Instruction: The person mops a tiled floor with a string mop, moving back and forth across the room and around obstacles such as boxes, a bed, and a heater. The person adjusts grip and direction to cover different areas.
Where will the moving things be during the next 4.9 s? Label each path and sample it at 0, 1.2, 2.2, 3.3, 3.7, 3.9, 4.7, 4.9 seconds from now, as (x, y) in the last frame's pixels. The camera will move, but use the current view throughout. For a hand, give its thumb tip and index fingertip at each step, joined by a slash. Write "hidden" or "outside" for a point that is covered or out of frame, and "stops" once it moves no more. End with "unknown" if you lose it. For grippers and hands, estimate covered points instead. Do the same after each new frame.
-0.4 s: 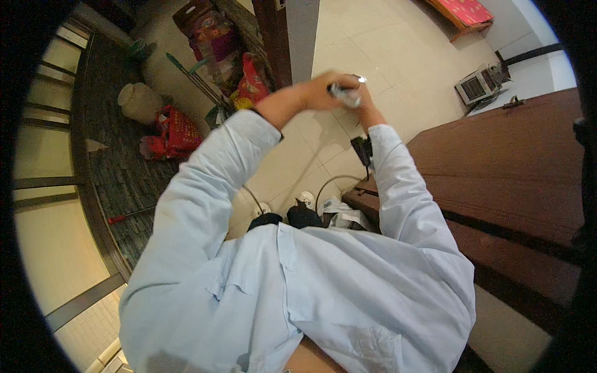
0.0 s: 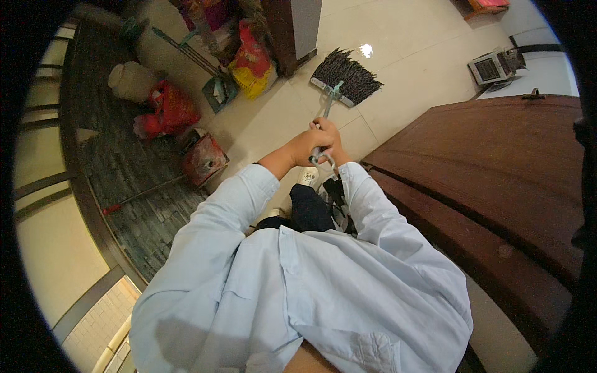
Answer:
string mop: (330, 101) (234, 260) (227, 275) (209, 232) (228, 255) (241, 261) (294, 297) (291, 303)
left hand: (328, 151)/(324, 150) (243, 280)/(238, 274) (230, 323)/(220, 310) (213, 264)/(213, 265) (239, 281)/(237, 276) (244, 285)/(239, 283) (306, 330)/(302, 328) (310, 335)/(306, 333)
right hand: (310, 125)/(315, 124) (233, 259)/(232, 252) (220, 238)/(210, 234) (209, 250)/(217, 237) (233, 269)/(235, 258) (233, 272)/(235, 262) (285, 303)/(290, 299) (287, 306)/(292, 303)

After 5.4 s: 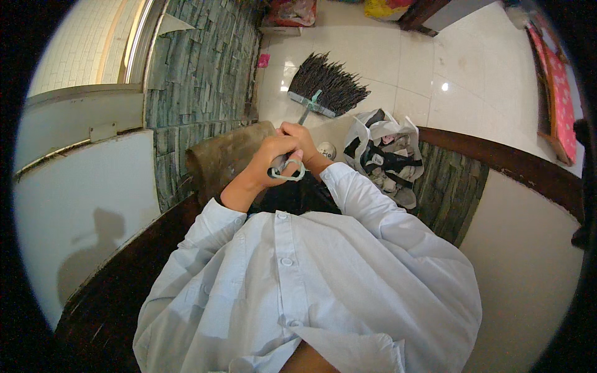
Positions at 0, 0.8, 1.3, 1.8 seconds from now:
string mop: (307, 111) (270, 177) (258, 196) (274, 227)
left hand: (296, 154)/(291, 155) (266, 187)/(260, 187) (270, 228)/(266, 221) (283, 257)/(279, 250)
right hand: (277, 137)/(282, 135) (252, 175)/(258, 172) (258, 211)/(265, 207) (267, 233)/(273, 229)

